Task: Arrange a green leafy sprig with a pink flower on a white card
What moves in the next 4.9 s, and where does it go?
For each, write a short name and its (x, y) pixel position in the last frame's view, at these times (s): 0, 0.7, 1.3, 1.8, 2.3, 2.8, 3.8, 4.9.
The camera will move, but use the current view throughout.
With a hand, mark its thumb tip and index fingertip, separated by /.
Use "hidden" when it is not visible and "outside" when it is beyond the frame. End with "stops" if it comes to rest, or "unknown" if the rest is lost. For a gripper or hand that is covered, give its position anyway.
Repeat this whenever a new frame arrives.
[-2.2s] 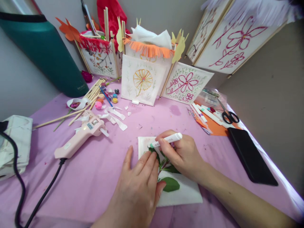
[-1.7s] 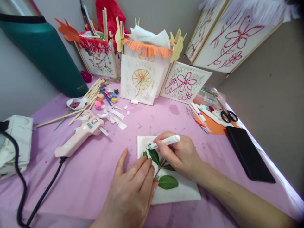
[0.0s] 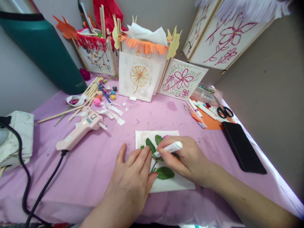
white marker with green tip: (169, 149) (157, 145) (196, 135) (181, 148) (182, 146) (180, 149) (197, 131) (163, 128)
green leafy sprig with pink flower: (157, 160) (157, 160) (157, 160) (157, 160) (157, 160) (157, 160) (157, 160) (162, 155)
right hand: (161, 149)/(159, 155) (150, 148)/(159, 154) (189, 132)/(184, 139) (177, 146)/(172, 151) (178, 144)/(173, 149) (176, 147)/(172, 153) (192, 129)/(184, 129) (161, 133)/(157, 133)

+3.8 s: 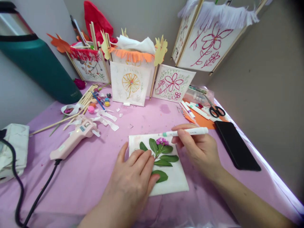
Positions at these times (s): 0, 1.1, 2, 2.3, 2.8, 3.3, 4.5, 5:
white marker with green tip: (184, 132) (155, 132) (159, 131) (159, 131) (159, 132) (163, 129) (157, 134) (156, 134)
right hand: (179, 131)/(173, 131) (153, 137)/(149, 137) (158, 137)/(153, 136) (160, 139)/(153, 136) (160, 140)/(153, 136) (165, 138)/(156, 132) (154, 137)/(151, 134) (153, 138)/(151, 134)

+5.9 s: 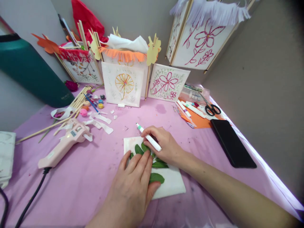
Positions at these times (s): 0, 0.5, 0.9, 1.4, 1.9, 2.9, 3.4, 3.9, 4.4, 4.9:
white marker with green tip: (149, 137) (166, 135) (147, 140) (148, 140) (170, 139) (165, 141) (164, 139) (164, 137) (164, 136) (162, 135)
right hand: (146, 140)/(143, 137) (159, 136)/(154, 134) (146, 142)/(141, 138) (146, 142)/(141, 139) (164, 135)/(162, 144) (158, 138)/(159, 147) (159, 135)/(158, 143) (158, 134)/(158, 142) (158, 133)/(158, 140) (155, 134)/(154, 139)

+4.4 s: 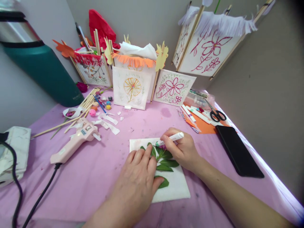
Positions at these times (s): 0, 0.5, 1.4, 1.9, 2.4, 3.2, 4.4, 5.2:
white marker with green tip: (170, 139) (169, 138) (162, 142) (179, 140) (170, 162) (166, 157) (171, 161) (200, 146)
left hand: (162, 177)/(155, 161) (162, 177)/(155, 160) (162, 177)/(155, 161) (159, 171)/(156, 158) (147, 144)/(154, 145) (150, 143)/(155, 144) (149, 143)/(152, 147) (149, 152)/(157, 150)
right hand: (164, 136)/(164, 143) (161, 136)/(160, 142) (157, 140)/(156, 145) (173, 136)/(170, 143) (160, 160)/(158, 162) (157, 154)/(155, 157) (164, 158)/(165, 167) (194, 140)/(188, 146)

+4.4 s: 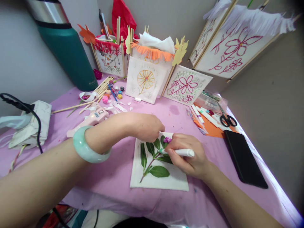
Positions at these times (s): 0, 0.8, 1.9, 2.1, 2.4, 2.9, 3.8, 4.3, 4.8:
white marker with green tip: (177, 152) (208, 143) (197, 151) (198, 151) (198, 150) (198, 149) (196, 148) (194, 149) (189, 149)
left hand: (156, 134)/(158, 139) (156, 142)/(163, 142) (161, 162)/(166, 161) (161, 159)/(164, 162) (163, 157)/(163, 159) (163, 157)/(164, 158) (173, 171)/(172, 161) stops
right hand: (171, 148)/(170, 156) (202, 137)/(195, 141) (191, 146)/(188, 154) (191, 146)/(188, 153) (192, 145)/(189, 152) (192, 144)/(189, 152) (190, 143)/(186, 151) (188, 144)/(184, 151) (183, 146)/(180, 152)

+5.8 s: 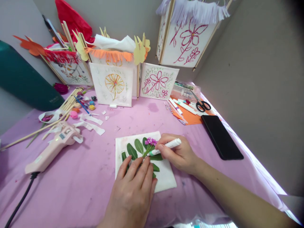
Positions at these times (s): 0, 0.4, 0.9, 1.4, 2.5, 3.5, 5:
white marker with green tip: (165, 147) (167, 145) (170, 144) (174, 142) (178, 144) (180, 147) (172, 153)
left hand: (154, 176)/(156, 165) (155, 177)/(155, 165) (161, 172)/(156, 161) (164, 170)/(157, 156) (165, 171)/(162, 153) (166, 172)/(161, 154) (160, 187)/(157, 168)
right hand: (159, 146)/(157, 151) (160, 144)/(160, 150) (164, 142)/(165, 149) (166, 140)/(168, 149) (171, 141)/(173, 150) (171, 144)/(176, 155) (165, 151)/(166, 160)

